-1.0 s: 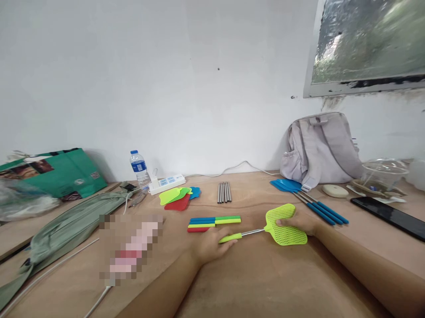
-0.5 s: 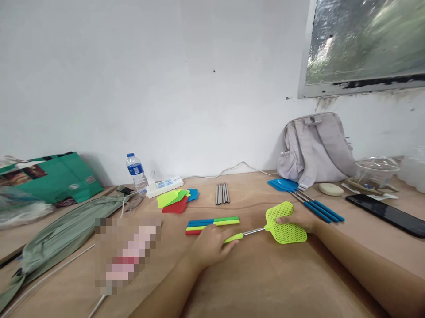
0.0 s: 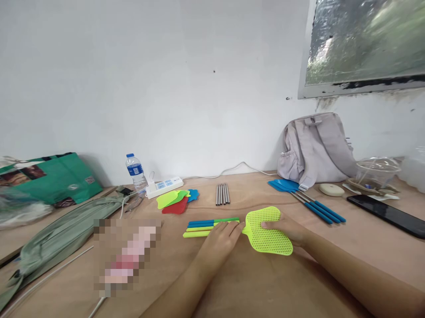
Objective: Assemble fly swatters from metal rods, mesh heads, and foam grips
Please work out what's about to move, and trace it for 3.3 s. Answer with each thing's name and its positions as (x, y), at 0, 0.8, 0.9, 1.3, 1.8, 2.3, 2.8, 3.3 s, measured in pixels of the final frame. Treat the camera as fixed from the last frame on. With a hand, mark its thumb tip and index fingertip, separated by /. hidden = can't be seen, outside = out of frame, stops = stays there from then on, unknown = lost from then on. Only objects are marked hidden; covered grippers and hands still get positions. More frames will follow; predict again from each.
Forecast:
lime green fly swatter: (246, 231) (244, 232) (244, 232) (243, 230) (243, 226) (251, 219) (255, 208) (259, 195)
left hand: (234, 234)/(244, 225) (232, 236)/(241, 229) (232, 236)/(241, 228) (238, 233)/(238, 228) (237, 229)/(228, 229) (230, 224)/(230, 222) (199, 213)/(203, 213) (202, 210)/(202, 207)
right hand: (261, 226)/(254, 220) (261, 228)/(253, 224) (261, 228)/(253, 224) (262, 227)/(253, 222) (263, 224)/(253, 218) (272, 216)/(262, 210) (293, 206)/(283, 201) (298, 190)/(284, 187)

